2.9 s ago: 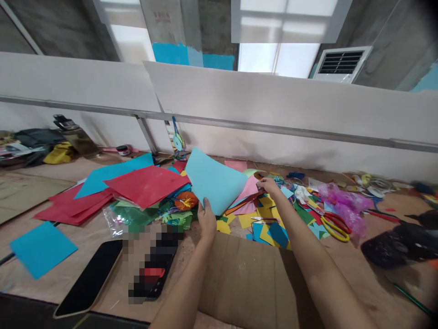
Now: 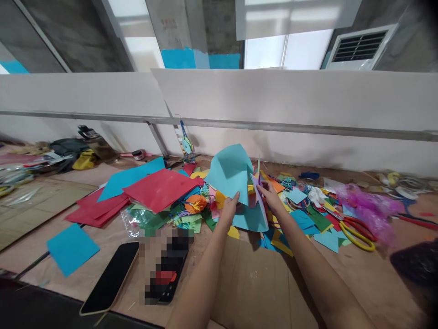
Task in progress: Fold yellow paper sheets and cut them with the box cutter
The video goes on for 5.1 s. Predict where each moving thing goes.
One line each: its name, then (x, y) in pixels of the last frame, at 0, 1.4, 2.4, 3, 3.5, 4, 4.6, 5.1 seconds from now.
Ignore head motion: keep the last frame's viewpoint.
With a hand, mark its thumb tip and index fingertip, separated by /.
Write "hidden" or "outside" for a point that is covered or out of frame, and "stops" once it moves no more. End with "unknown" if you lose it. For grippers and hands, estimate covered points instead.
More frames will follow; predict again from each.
light blue paper sheet: hidden (233, 172) (212, 168) (237, 174) (238, 187) stops
purple paper sheet: (260, 196) (256, 205) (287, 217) (288, 223) (287, 215) (286, 207) hidden hidden
second light blue paper sheet: hidden (242, 219) (229, 202) (263, 215) (270, 206) hidden hidden hidden
right hand: (257, 184)/(258, 182) (253, 186)/(256, 178) (276, 185)/(277, 189) (280, 192)/(284, 185) (268, 191)/(269, 195) (281, 203)/(282, 204) (279, 199)/(280, 200) (279, 197)/(281, 196)

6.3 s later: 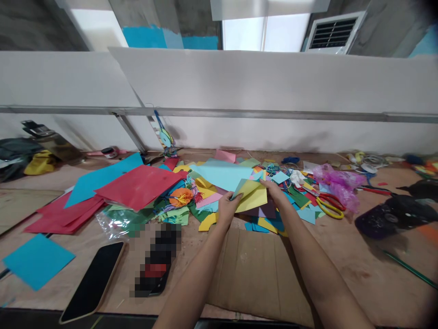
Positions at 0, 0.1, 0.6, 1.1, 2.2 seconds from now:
pale yellow paper sheet: (252, 196) (252, 197) (262, 198) (262, 197) (253, 194)
left hand: (242, 193)/(239, 199) (241, 192)/(237, 200) (239, 190)/(239, 198) (256, 206)/(249, 188) (238, 192)/(242, 192)

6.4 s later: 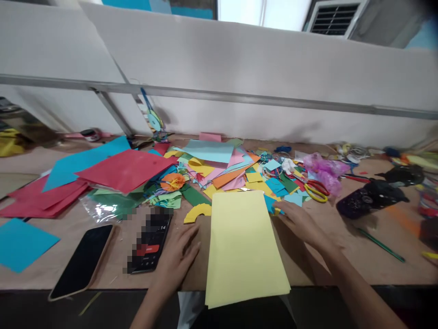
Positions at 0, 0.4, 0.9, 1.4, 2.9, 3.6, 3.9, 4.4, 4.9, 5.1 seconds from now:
pale yellow paper sheet: (243, 243) (243, 243) (243, 243) (243, 243) (246, 248) (276, 253) (270, 252) (266, 247) (264, 242) (262, 241)
yellow paper arch cutout: (198, 211) (198, 211) (198, 211) (198, 211) (198, 211) (212, 206) (215, 204) hidden hidden hidden
thin pen-shaped cutter: (240, 189) (251, 188) (256, 186) (300, 188) (302, 199) stops
orange paper sheet: (229, 177) (229, 177) (229, 177) (229, 177) (229, 177) (229, 177) (229, 177) (237, 172) hidden hidden
left hand: (197, 242)/(199, 227) (189, 241)/(190, 227) (200, 239)/(199, 222) (210, 243)/(208, 225) (222, 260)/(223, 234) (209, 211)/(205, 196) (211, 208)/(208, 198) (224, 186)/(222, 170) (233, 176)/(233, 167) (232, 174)/(231, 166)
right hand: (280, 214)/(271, 207) (263, 195)/(260, 191) (262, 187)/(264, 186) (300, 185)/(300, 187) (271, 223)/(270, 219) (291, 231)/(285, 214) (287, 234)/(282, 218) (288, 235)/(283, 220) stops

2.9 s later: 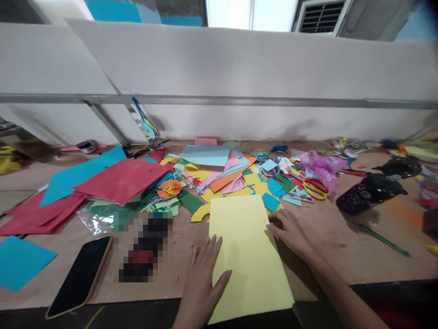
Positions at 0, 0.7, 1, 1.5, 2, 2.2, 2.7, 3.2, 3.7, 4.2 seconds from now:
pale yellow paper sheet: (246, 251) (277, 254) (271, 254) (267, 249) (264, 244) (263, 243) (263, 247) (261, 249) (261, 249) (263, 260)
yellow paper arch cutout: (201, 212) (210, 211) (213, 209) hidden hidden hidden hidden hidden hidden hidden
left hand: (222, 266)/(221, 239) (206, 216)/(202, 201) (209, 213)/(206, 203) (221, 189)/(218, 173) (230, 178)/(229, 169) (229, 177)/(227, 168) (230, 196)/(232, 188) (238, 223)/(241, 205) (237, 224)/(239, 207) (236, 225)/(243, 206)
right hand: (269, 224)/(269, 220) (289, 231)/(284, 214) (286, 234)/(282, 218) (288, 235)/(283, 220) (288, 236)/(282, 222) (288, 235)/(282, 223) (282, 228)/(276, 212) (249, 190)/(244, 182) (258, 173)/(256, 167) (258, 197)/(251, 190)

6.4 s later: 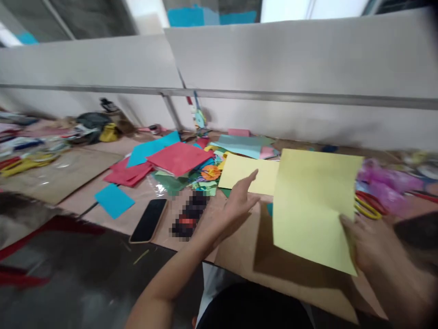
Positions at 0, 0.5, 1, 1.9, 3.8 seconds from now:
pale yellow paper sheet: hidden (296, 272) (283, 232) (279, 235) (295, 194)
left hand: (255, 196)/(255, 171) (252, 248)/(264, 244) (252, 240)/(255, 247) (267, 255)/(270, 229) (271, 185)/(262, 176)

